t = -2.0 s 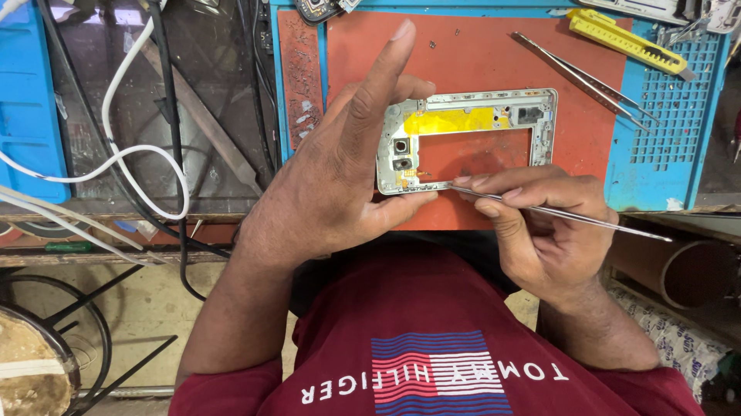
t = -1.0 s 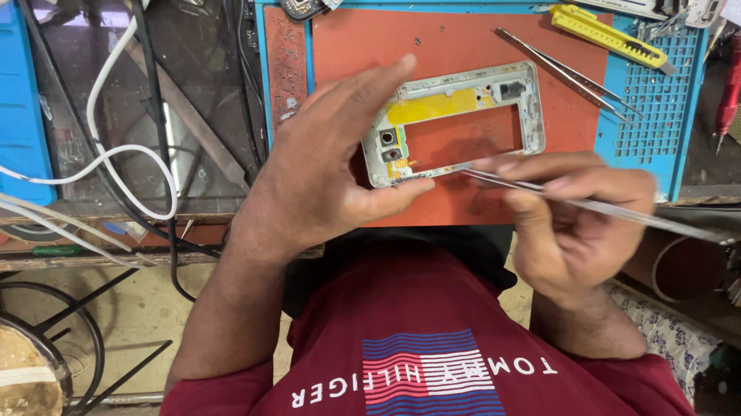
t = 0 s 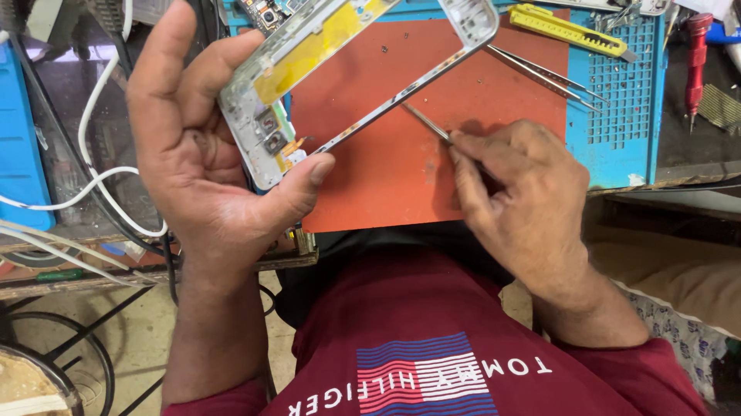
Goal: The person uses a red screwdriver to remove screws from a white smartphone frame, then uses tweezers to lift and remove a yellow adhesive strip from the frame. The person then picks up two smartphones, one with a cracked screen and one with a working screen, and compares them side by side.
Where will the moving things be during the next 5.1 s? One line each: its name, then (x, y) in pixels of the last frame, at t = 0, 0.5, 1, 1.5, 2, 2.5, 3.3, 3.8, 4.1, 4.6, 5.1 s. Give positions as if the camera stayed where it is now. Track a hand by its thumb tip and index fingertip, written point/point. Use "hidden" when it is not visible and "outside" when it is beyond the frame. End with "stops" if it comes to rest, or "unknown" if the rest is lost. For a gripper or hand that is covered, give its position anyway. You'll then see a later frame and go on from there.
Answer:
white smartphone frame with yellow strip: (357, 79) (319, 96) (382, 169) (399, 140) (403, 141) (404, 142) (404, 144) stops
long steel tweezers: (465, 151) (489, 115) (620, 105) (613, 167) (564, 195) (589, 187) (569, 208) (595, 191) (589, 182) (578, 187) (578, 189)
left hand: (329, 159)/(178, 26) (312, 186)/(168, 72) (359, 222)/(322, 111) (374, 198)/(345, 97) (375, 200)/(350, 96) (378, 199)/(350, 99) (379, 202)/(348, 99) (374, 202)/(337, 92) (372, 201)/(335, 98) (374, 205)/(342, 102) (377, 206)/(342, 104)
right hand: (456, 154)/(459, 139) (484, 116)/(490, 105) (604, 109)/(623, 103) (534, 159)/(573, 151) (493, 183)/(527, 171) (511, 177)/(550, 174) (497, 185)/(534, 180) (517, 173)/(557, 170) (521, 158)/(561, 153) (513, 157)/(551, 155) (511, 159)/(552, 159)

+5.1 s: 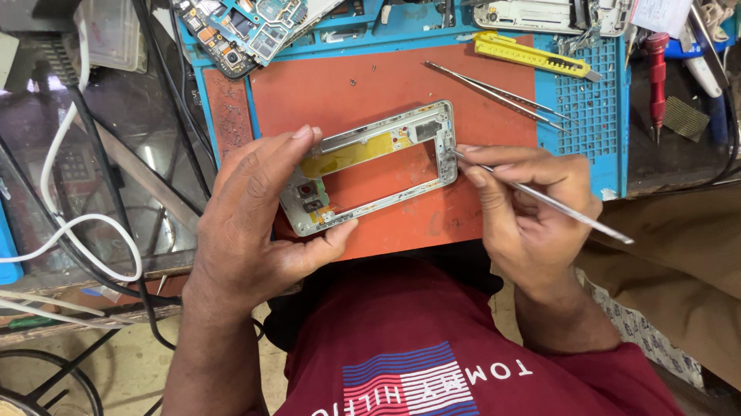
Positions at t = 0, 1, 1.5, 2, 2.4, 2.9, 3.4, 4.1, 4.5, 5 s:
long steel tweezers: (540, 196) (509, 159) (513, 155) (510, 155) (507, 157) (502, 152) (503, 157) (481, 158) (481, 155) (475, 156)
left hand: (352, 223)/(307, 133) (355, 217)/(290, 109) (359, 221)/(294, 106) (360, 222)/(291, 108) (359, 222)/(290, 104) (359, 222)/(288, 103) (359, 222)/(284, 103) (361, 223)/(281, 96) stops
right hand: (478, 169)/(514, 170) (445, 146)/(482, 135) (448, 139)/(483, 138) (442, 141)/(476, 137) (443, 140)/(478, 138) (437, 138)/(470, 136) (437, 138)/(469, 136) (418, 148)/(449, 141) stops

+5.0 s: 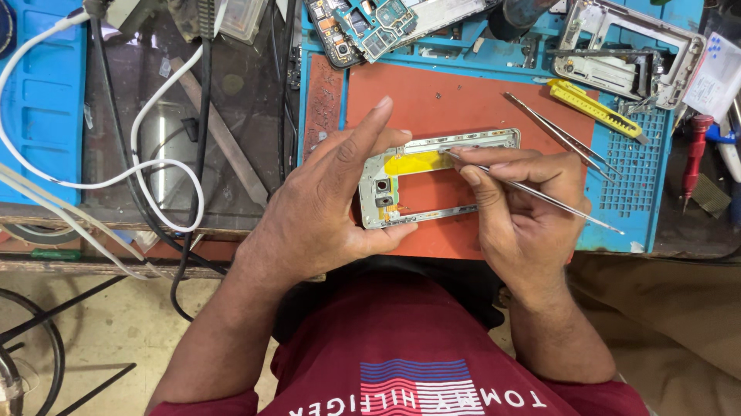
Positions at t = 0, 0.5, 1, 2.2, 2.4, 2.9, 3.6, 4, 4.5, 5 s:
long steel tweezers: (531, 192) (530, 196) (527, 203) (574, 183) (582, 190) (566, 189) (561, 189) (549, 191) (562, 173) (558, 176)
right hand: (475, 171)/(507, 171) (475, 173)/(510, 169) (468, 174)/(503, 173) (517, 167)/(573, 162) (514, 175)/(562, 170) (502, 173)/(544, 173) (500, 172)/(540, 172) (491, 171)/(531, 173) (499, 163)/(536, 163) (496, 164)/(536, 156)

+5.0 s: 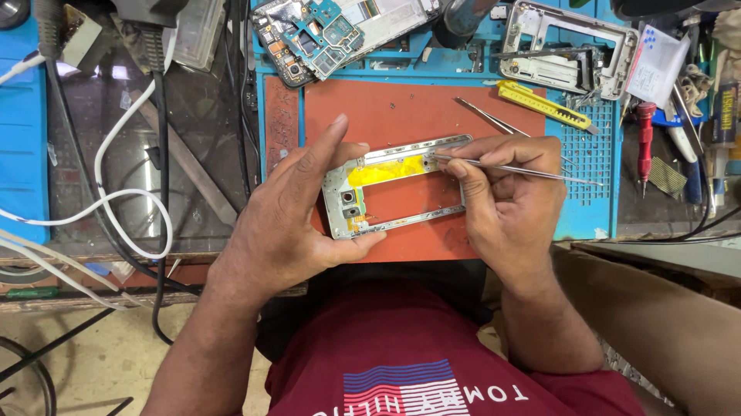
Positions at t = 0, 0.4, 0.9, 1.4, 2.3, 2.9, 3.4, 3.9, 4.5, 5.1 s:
white smartphone frame with yellow strip: (398, 187) (400, 188) (351, 149) (231, 140) (261, 165) (271, 174) (304, 197) (359, 216) (371, 207) (399, 183)
long steel tweezers: (516, 170) (540, 168) (555, 203) (478, 235) (429, 207) (498, 206) (484, 150) (484, 140) (489, 140) (545, 181)
left hand: (379, 242)/(340, 117) (381, 242)/(341, 116) (330, 225)/(226, 97) (244, 232)/(62, 146) (268, 245)/(112, 162) (272, 253)/(123, 158) (297, 265)/(205, 171) (340, 266)/(299, 179) (346, 267)/(317, 160) (351, 183)/(352, 173)
right hand: (459, 164)/(494, 153) (477, 162)/(514, 159) (527, 205)/(553, 175) (479, 249)/(464, 226) (418, 208)/(419, 190) (488, 211)/(486, 194) (473, 158)/(473, 140) (477, 143)/(481, 136) (490, 146)/(494, 128) (528, 200)/(547, 174)

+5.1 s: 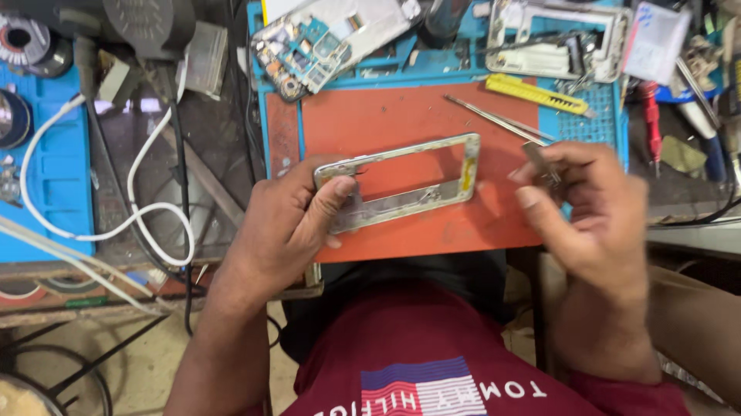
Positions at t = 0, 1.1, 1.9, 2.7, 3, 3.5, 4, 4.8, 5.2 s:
white smartphone frame with yellow strip: (398, 183) (385, 177) (391, 169) (397, 170) (397, 169) (395, 167) (398, 166) (398, 165) (390, 168)
long steel tweezers: (544, 169) (565, 167) (502, 219) (471, 247) (471, 247) (463, 249) (467, 248) (466, 247) (458, 250)
left hand: (351, 186)/(354, 177) (405, 227)/(385, 131) (384, 191)/(374, 145) (384, 192)/(373, 144) (386, 194)/(374, 144) (384, 193)/(373, 141) (393, 200)/(385, 147) (387, 196)/(392, 143) (375, 195)/(376, 156)
right hand: (530, 189)/(546, 161) (499, 164)/(524, 150) (452, 207)/(464, 202) (424, 216)/(437, 214) (425, 216)/(436, 214) (420, 217)/(433, 218) (424, 213)/(437, 216) (423, 210)/(436, 215) (416, 216)/(429, 222)

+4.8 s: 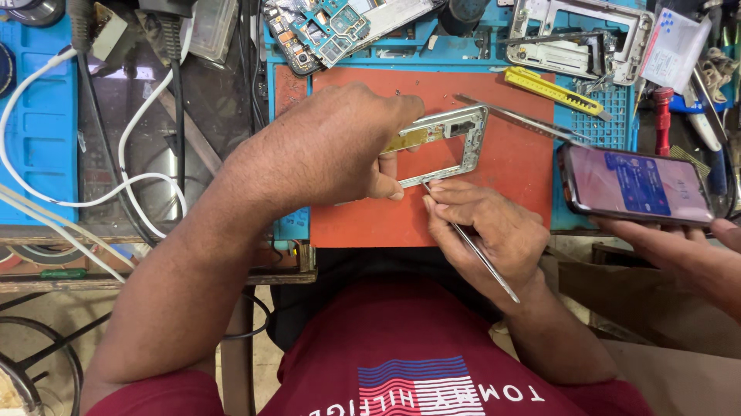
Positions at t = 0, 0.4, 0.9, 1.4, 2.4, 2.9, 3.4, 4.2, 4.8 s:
white smartphone frame with yellow strip: (406, 154) (399, 156) (403, 144) (423, 153) (395, 167) (394, 168) (389, 166) (396, 164) (398, 164)
long steel tweezers: (470, 243) (462, 245) (504, 232) (504, 224) (496, 193) (487, 197) (492, 190) (500, 187) (500, 177)
left hand: (392, 185)/(402, 130) (380, 183)/(385, 143) (392, 188)/(380, 136) (406, 152)/(414, 139) (384, 132)/(409, 102) (380, 133)/(405, 101) (379, 132)/(402, 102) (388, 128)/(408, 97) (388, 122)/(410, 96)
right hand: (428, 202)/(442, 208) (421, 208)/(434, 214) (449, 206)/(468, 204) (447, 209)/(470, 204) (442, 163)/(457, 162) (435, 164)/(446, 161) (437, 161)/(448, 158) (443, 159)/(458, 156) (443, 151)/(456, 150)

